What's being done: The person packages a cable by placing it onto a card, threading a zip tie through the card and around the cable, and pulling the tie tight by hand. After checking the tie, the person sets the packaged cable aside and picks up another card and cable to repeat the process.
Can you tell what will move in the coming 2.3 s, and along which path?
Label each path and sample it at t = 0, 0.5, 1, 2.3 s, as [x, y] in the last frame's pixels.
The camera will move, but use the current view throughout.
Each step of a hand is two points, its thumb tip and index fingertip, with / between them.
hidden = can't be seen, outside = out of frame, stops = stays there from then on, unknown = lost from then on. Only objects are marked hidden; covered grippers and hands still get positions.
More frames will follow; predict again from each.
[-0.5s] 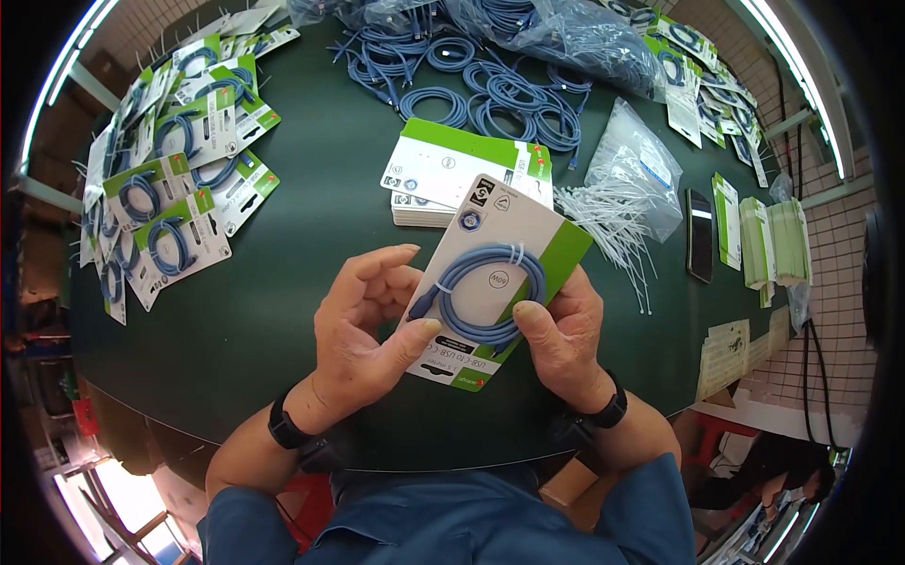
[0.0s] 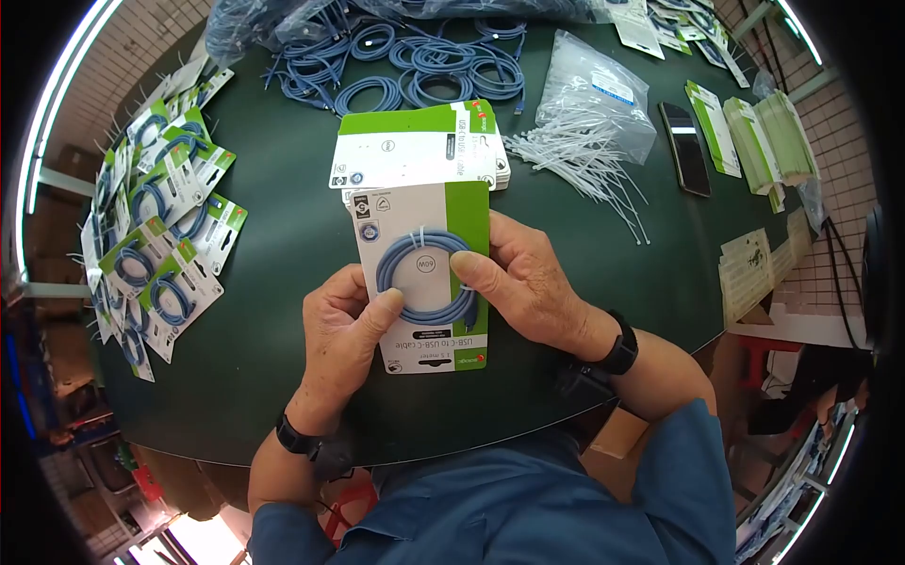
green and white card with tied blue cable: [426, 278] [433, 279] [445, 263] [82, 229]
left hand: [397, 294]/[400, 277] [404, 294]/[396, 257] [434, 335]/[436, 295] [98, 263]/[101, 242]
right hand: [452, 262]/[432, 233] [461, 254]/[436, 232] [485, 238]/[465, 222] [417, 308]/[425, 308]

